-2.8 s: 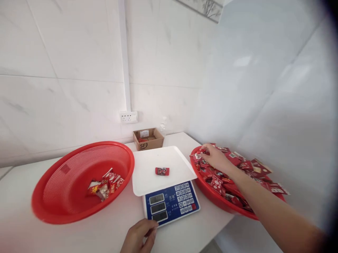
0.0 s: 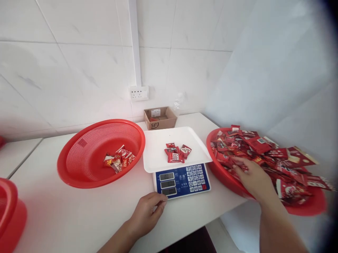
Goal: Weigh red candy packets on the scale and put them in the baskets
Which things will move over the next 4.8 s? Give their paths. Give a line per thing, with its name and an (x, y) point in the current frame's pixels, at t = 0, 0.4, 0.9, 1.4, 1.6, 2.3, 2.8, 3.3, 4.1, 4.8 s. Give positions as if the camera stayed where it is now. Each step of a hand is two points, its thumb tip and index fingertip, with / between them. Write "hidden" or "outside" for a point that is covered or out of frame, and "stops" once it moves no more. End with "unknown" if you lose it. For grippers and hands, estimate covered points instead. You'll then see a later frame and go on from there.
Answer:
bright red candy packet: hidden hidden (231, 161) (227, 151) (191, 141) (186, 142) stops
right hand: (236, 165)/(233, 159) (229, 165)/(226, 154) (231, 166)/(230, 161) (230, 156)/(230, 150) (199, 148)/(197, 143) (192, 150)/(187, 146) (204, 151)/(199, 148) (229, 166)/(228, 159) (231, 162)/(234, 154) (241, 158)/(240, 158)

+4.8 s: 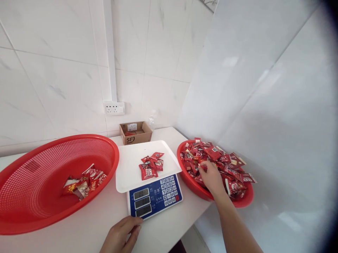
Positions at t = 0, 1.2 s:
right hand: (201, 167)/(200, 166) (148, 165)/(152, 152)

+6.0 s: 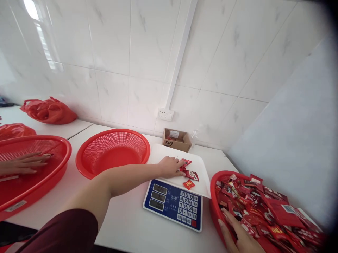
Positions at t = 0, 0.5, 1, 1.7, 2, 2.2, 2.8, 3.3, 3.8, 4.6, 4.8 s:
small dark red candy packet: hidden (155, 148) (107, 161) stops
square red candy packet with white lettering: hidden (174, 173) (175, 172) (132, 167) hidden hidden hidden hidden hidden hidden hidden
dark red and white candy packet: (192, 175) (192, 175) (192, 175) (192, 175) (192, 175) (196, 173) (171, 158) (150, 146) hidden hidden hidden
small red candy packet with yellow lettering: (189, 184) (189, 184) (189, 184) (189, 184) (189, 184) (189, 184) (189, 184) (189, 184) (177, 164) hidden hidden
left hand: (187, 175)/(184, 164) (156, 149)/(156, 150) (172, 174)/(175, 166) (145, 160)/(149, 156) (190, 189)/(193, 168) (203, 190)/(200, 175) (195, 169)/(196, 168) (152, 148)/(148, 148) (175, 179)/(179, 165) (143, 149)/(145, 150) (147, 162)/(151, 158)

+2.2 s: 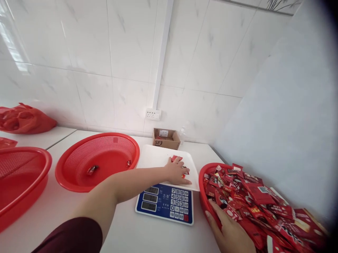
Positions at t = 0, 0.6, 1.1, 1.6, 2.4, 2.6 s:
dark red and white candy packet: (185, 169) (161, 158) (139, 148) hidden hidden hidden
small red candy packet with yellow lettering: (183, 176) (183, 176) (183, 176) (164, 163) hidden hidden
left hand: (192, 184)/(189, 171) (184, 165)/(185, 164) (141, 150)/(137, 150) (165, 178)/(169, 164) (132, 152)/(134, 153) (136, 165)/(140, 160)

